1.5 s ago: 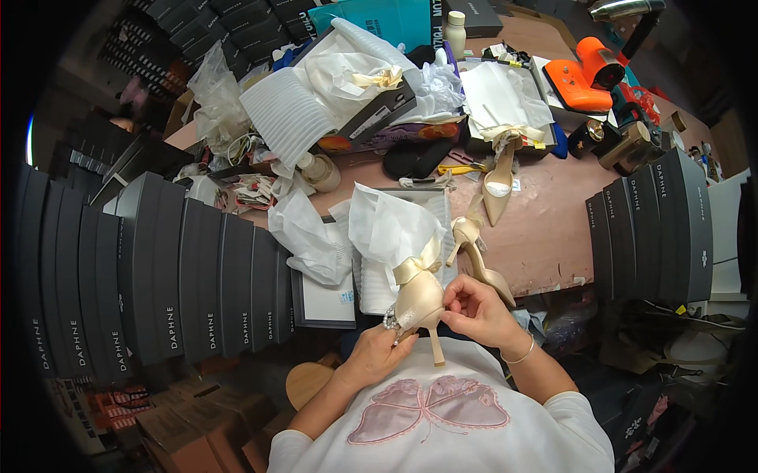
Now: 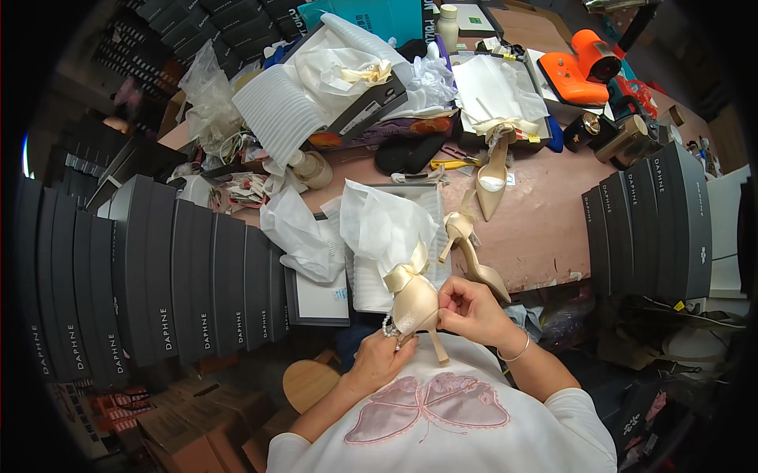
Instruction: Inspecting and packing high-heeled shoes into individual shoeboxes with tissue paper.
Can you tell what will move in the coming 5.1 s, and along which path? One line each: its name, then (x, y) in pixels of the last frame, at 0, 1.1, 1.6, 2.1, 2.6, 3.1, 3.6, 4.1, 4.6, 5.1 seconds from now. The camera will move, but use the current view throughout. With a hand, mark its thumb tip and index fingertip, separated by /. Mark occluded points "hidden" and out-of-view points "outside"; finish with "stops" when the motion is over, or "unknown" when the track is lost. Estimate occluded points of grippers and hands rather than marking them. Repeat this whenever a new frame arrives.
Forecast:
cream high-heeled shoe with ribbon bow: (415, 304) (392, 333) (376, 327) (380, 350) (366, 332) (354, 330) (355, 336) (347, 331) stops
small whitish wiping cloth: (417, 177) (417, 177) (417, 177) (417, 177) (405, 177) (396, 169) (407, 161) (352, 173) hidden hidden
left hand: (414, 344)/(412, 334) (368, 344)/(366, 337) (385, 289)/(393, 267) (377, 307)/(386, 287) (359, 292)/(376, 285) (340, 288)/(359, 276) (346, 304)/(361, 283) (335, 299)/(350, 283) (331, 299)/(344, 285) (330, 302)/(343, 287)
right hand: (435, 318)/(444, 308) (411, 325)/(404, 283) (391, 312)/(382, 278) (421, 292)/(412, 275) (406, 171)/(407, 167) (396, 157)/(401, 155) (415, 129)/(420, 135) (330, 161)/(333, 156) (311, 155)/(307, 149) (316, 168)/(306, 152)

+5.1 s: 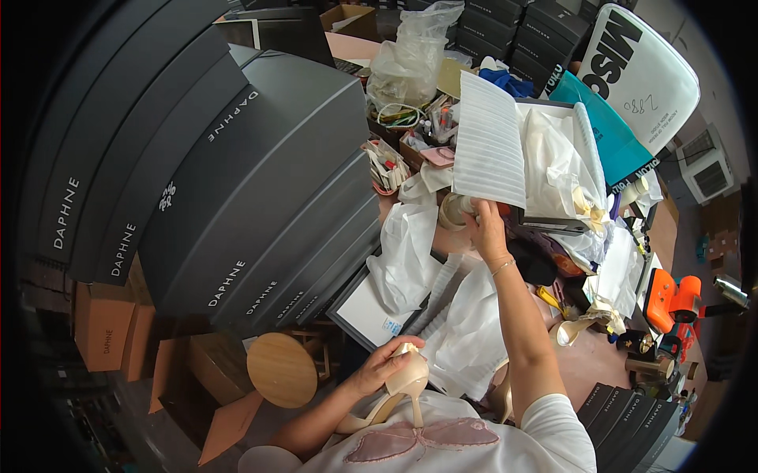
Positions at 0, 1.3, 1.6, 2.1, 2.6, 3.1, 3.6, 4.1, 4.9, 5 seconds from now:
cream high-heeled shoe with ribbon bow: (397, 385) (400, 392) (429, 411) (441, 421) (435, 427) stops
small whitish wiping cloth: hidden (489, 299) (476, 433) (469, 424) (476, 421) (478, 421) (485, 418) stops
left hand: (408, 356)/(421, 344) (414, 381)/(431, 349) (441, 408)/(463, 379) (453, 417)/(474, 390) (453, 424)/(474, 403) stops
right hand: (467, 216)/(474, 198) (490, 276)/(490, 272) (479, 427)/(480, 421) (455, 443)/(459, 435) (453, 449)/(451, 439) (459, 450)/(458, 440) (462, 448)/(461, 439) stops

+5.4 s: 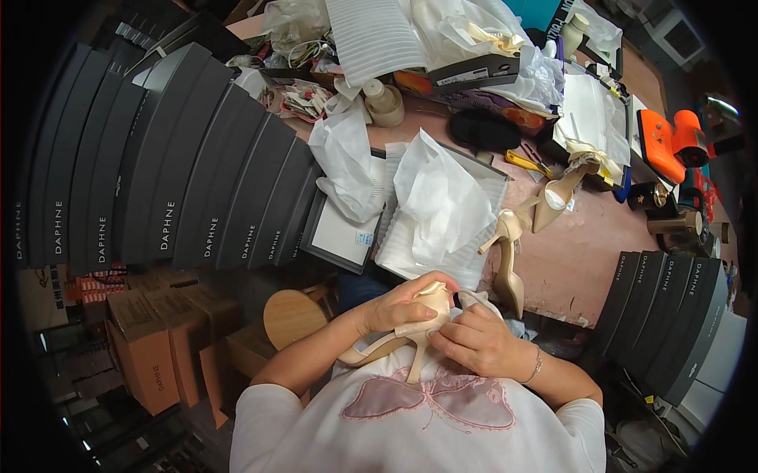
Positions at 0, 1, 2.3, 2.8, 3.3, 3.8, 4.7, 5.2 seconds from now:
cream high-heeled shoe with ribbon bow: (412, 324) (413, 323) (408, 327) (410, 325) (412, 324) (411, 321) (414, 321) (380, 286)
small whitish wiping cloth: (474, 303) (474, 303) (450, 319) (451, 320) (460, 316) (467, 305) (486, 289) (463, 222)
left hand: (430, 316)/(457, 290) (430, 315)/(456, 289) (427, 317)/(447, 284) (430, 316)/(450, 283) (429, 314)/(447, 282) (435, 306)/(454, 283) (437, 302)/(455, 283) (374, 279)/(399, 227)
right hand: (451, 351)/(437, 337) (452, 349)/(438, 334) (441, 337)/(440, 325) (445, 336)/(445, 326) (454, 329)/(455, 321) (442, 342)/(442, 329) (456, 332)/(449, 322) (449, 305)/(449, 298)

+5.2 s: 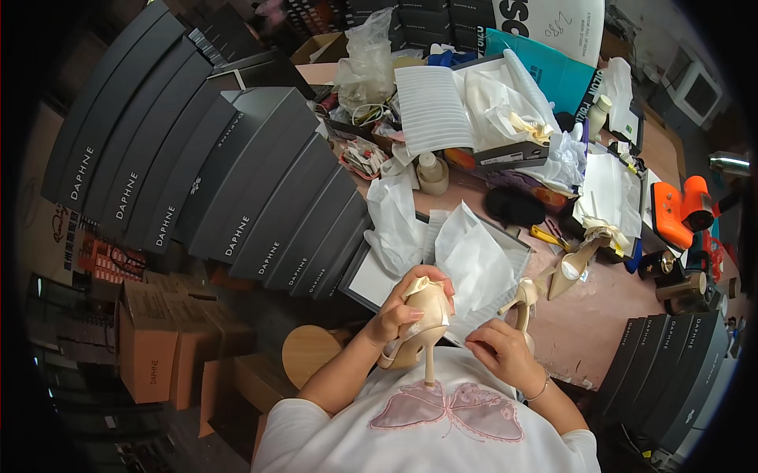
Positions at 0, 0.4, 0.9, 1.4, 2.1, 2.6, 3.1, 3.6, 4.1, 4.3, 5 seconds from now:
cream high-heeled shoe with ribbon bow: (420, 322) (395, 307) (385, 291) (456, 286) (492, 298) (461, 290) (459, 303) (480, 297) (472, 294) (478, 293) (496, 295)
cream high-heeled shoe with ribbon bow: (525, 307) (525, 307) (525, 307) (525, 307) (536, 313) (516, 307) (495, 317) (518, 313) (527, 319) (529, 317) (532, 308)
small whitish wiping cloth: (489, 285) (477, 239) (460, 187) stops
left hand: (417, 314)/(442, 277) (380, 284)/(394, 253) (352, 243)/(372, 220) (442, 319)/(452, 308) (473, 314)/(486, 298) (407, 265)/(439, 247) (452, 338)/(460, 311) (459, 331)/(473, 294) (449, 327)/(471, 289) (454, 323)/(470, 282) (388, 209)/(381, 201)
right hand: (471, 347)/(472, 341) (453, 291)/(455, 285) (439, 288)/(431, 266) (458, 345)/(462, 317) (522, 357)/(523, 321) (558, 314)/(557, 267) (497, 345)/(509, 309) (517, 342)/(533, 307) (524, 342)/(551, 312) (534, 330)/(553, 309) (490, 366)/(499, 305)

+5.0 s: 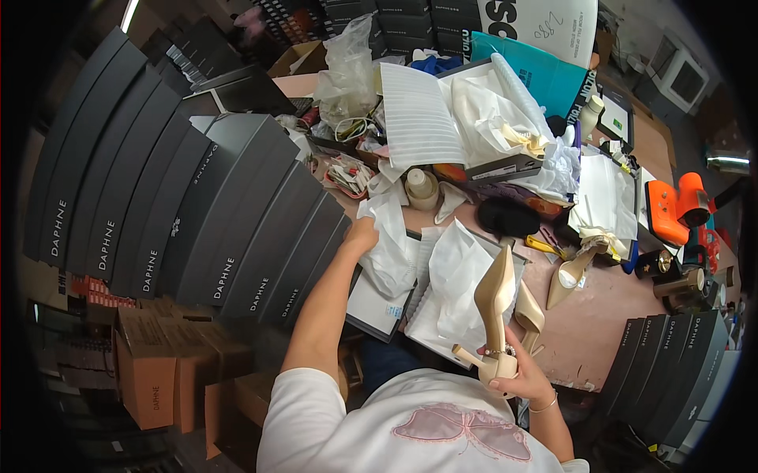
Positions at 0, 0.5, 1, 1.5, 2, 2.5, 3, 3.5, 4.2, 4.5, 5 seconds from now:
cream high-heeled shoe with ribbon bow: (495, 319) (466, 322) (463, 336) (462, 300) (464, 280) (413, 253) (511, 302) (473, 293) stops
cream high-heeled shoe with ribbon bow: (528, 317) (528, 317) (528, 317) (528, 317) (528, 317) (528, 317) (528, 317) (528, 317) (505, 311) (498, 317) (513, 316)
white tissue shoe bag: (388, 245) (410, 283) (391, 311) (455, 294) (452, 295) (399, 280) (499, 308) (464, 351) stops
white tissue shoe bag: (456, 274) (456, 274) (456, 274) (456, 274) (456, 274) (456, 274) (457, 233) (437, 275) (456, 264) (474, 267) (501, 299)
left hand: (381, 228)/(373, 219) (400, 334)/(398, 334) (411, 294)/(416, 285) (452, 365)/(467, 355) (444, 381)/(439, 353) (424, 330)/(416, 307) (451, 202)/(463, 198) (439, 246)/(452, 235) (416, 294)/(423, 284) (440, 289)/(440, 277) (508, 371)/(528, 359)
right hand: (491, 387)/(498, 325) (483, 333)/(458, 296) (502, 341)/(455, 328) (441, 332)/(439, 311) (437, 332)/(444, 296) (490, 335)/(487, 305) (506, 329)/(512, 306) (503, 387)/(512, 361) (541, 318)/(513, 301) (549, 327)/(520, 316) (525, 334)/(514, 313)

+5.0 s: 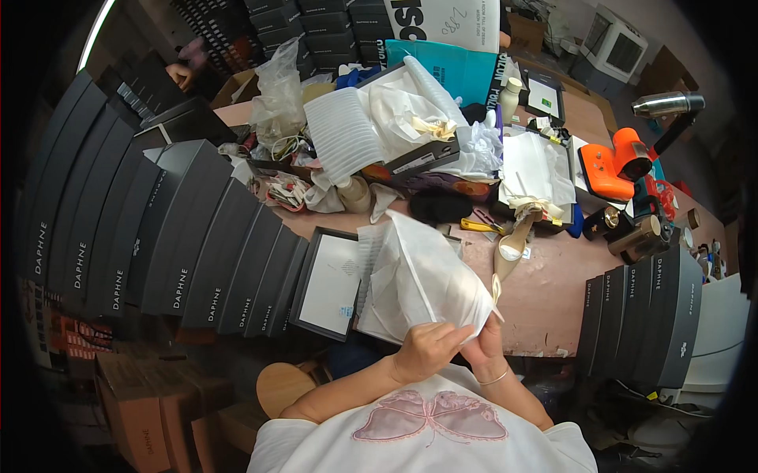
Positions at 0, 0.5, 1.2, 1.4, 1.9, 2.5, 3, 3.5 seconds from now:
cream high-heeled shoe with ribbon bow: (410, 280) (410, 280) (430, 282) (427, 280) hidden hidden hidden hidden
cream high-heeled shoe with ribbon bow: (456, 296) (536, 314) (511, 304) (511, 304) (515, 301) (549, 303) (429, 307) (426, 282)
white tissue shoe bag: (396, 327) (396, 327) (414, 287) (414, 284) hidden hidden hidden hidden
white tissue shoe bag: (432, 278) (538, 315) (516, 302) (516, 302) (523, 299) (552, 302) (428, 307) (429, 282)
white ribbed foam sheet: (377, 278) (377, 278) (384, 282) (380, 271) (439, 282) (443, 261) stops
left hand: (456, 346)/(471, 329) (404, 346)/(399, 348) (379, 324)/(385, 333) (378, 314)/(374, 305) (430, 312)/(429, 291) (461, 280)/(474, 301) (389, 286)/(390, 249) (436, 304)/(414, 276)
right hand: (468, 308)/(455, 292) (512, 341)/(515, 340) (424, 312)/(433, 304) (423, 314)/(429, 307) (494, 314)/(499, 306) (548, 323)/(537, 320) (456, 334)/(454, 303) (472, 316)/(472, 316)

